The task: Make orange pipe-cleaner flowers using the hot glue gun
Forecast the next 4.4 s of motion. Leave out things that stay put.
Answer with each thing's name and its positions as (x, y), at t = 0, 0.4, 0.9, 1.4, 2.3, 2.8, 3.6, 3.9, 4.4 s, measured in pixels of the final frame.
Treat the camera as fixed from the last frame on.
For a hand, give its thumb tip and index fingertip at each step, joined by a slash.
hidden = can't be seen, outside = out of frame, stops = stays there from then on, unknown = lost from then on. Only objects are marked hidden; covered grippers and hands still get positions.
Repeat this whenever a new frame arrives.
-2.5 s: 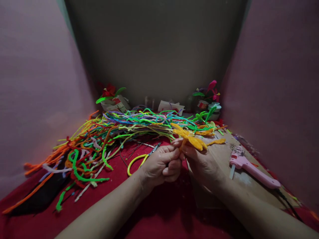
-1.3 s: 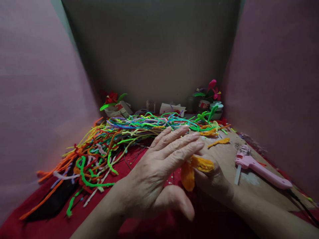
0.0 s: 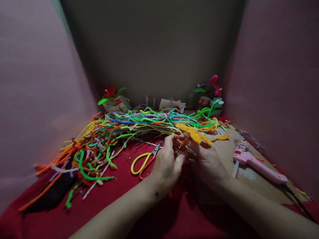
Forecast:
orange pipe-cleaner flower: (192, 134) (189, 135) (187, 134) (185, 136) (183, 134) (187, 137) stops
left hand: (186, 152)/(182, 138) (178, 150)/(182, 156) (185, 141)/(184, 151) (181, 147)/(180, 155) (178, 147)/(177, 153) (181, 146)/(183, 154) (178, 149)/(179, 156) (181, 144)/(180, 154) (180, 148)/(180, 154)
right hand: (188, 141)/(185, 136) (184, 142)/(181, 139) (183, 143)/(178, 141) (181, 146)/(181, 149) (182, 144)/(176, 139) (183, 147)/(180, 151) (182, 148)/(177, 142) (182, 145)/(175, 140) (182, 146)/(179, 149)

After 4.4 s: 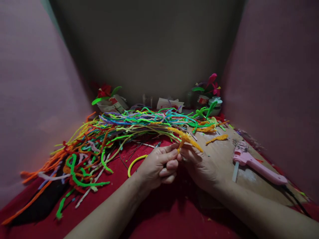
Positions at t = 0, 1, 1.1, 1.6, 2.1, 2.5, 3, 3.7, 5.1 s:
left hand: (179, 151)/(180, 158) (179, 150)/(178, 158) (178, 149)/(179, 154) (179, 158)/(179, 158) (175, 155)/(178, 160) (179, 150)/(179, 160) (179, 150)/(183, 153) (182, 152)/(179, 162) (180, 153)/(180, 160)

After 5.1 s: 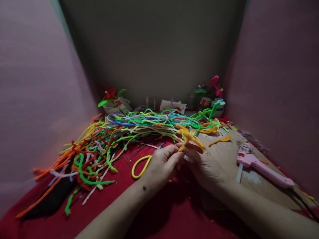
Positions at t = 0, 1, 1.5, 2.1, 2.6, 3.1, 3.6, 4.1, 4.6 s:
left hand: (183, 153)/(184, 160) (183, 150)/(181, 160) (183, 152)/(182, 161) (178, 153)/(181, 161) (182, 151)/(183, 159) (181, 157)/(180, 149) (178, 154)/(182, 153) (183, 150)/(179, 156) (181, 155)/(184, 155)

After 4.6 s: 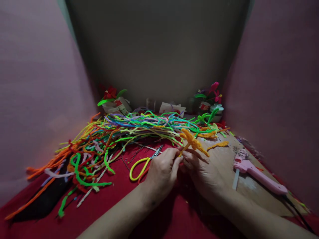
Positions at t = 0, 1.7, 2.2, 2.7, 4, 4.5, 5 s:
orange pipe-cleaner flower: (191, 141) (193, 150) (194, 145) (190, 142) (190, 147) (188, 145) (189, 142)
left hand: (181, 159)/(184, 159) (182, 165)/(184, 168) (180, 156)/(187, 161) (181, 156)/(182, 164) (181, 161)/(181, 167) stops
right hand: (186, 153)/(183, 148) (181, 160)/(177, 151) unknown

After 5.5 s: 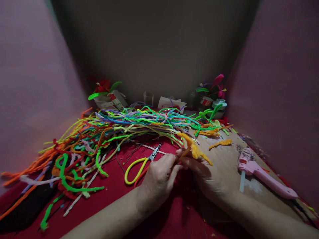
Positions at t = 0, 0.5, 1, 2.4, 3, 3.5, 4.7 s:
left hand: (181, 165)/(184, 166) (182, 158)/(181, 168) (183, 159)/(184, 173) (185, 165)/(184, 175) (178, 158)/(178, 168) (181, 159)/(178, 169) (180, 158)/(179, 167)

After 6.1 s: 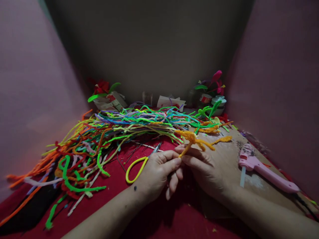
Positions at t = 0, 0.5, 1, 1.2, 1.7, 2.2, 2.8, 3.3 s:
left hand: (182, 159)/(182, 172) (181, 161)/(183, 172) (182, 164)/(185, 162) (179, 162)/(184, 165) (183, 159)/(183, 166) (181, 157)/(184, 164) (182, 162)/(183, 163) (181, 157)/(181, 169)
right hand: (184, 158)/(179, 152) (184, 160)/(180, 150) (184, 155)/(183, 150) (183, 155)/(181, 152) (184, 156)/(180, 151) (185, 159)/(178, 153) (185, 156)/(183, 155) (183, 157)/(181, 159)

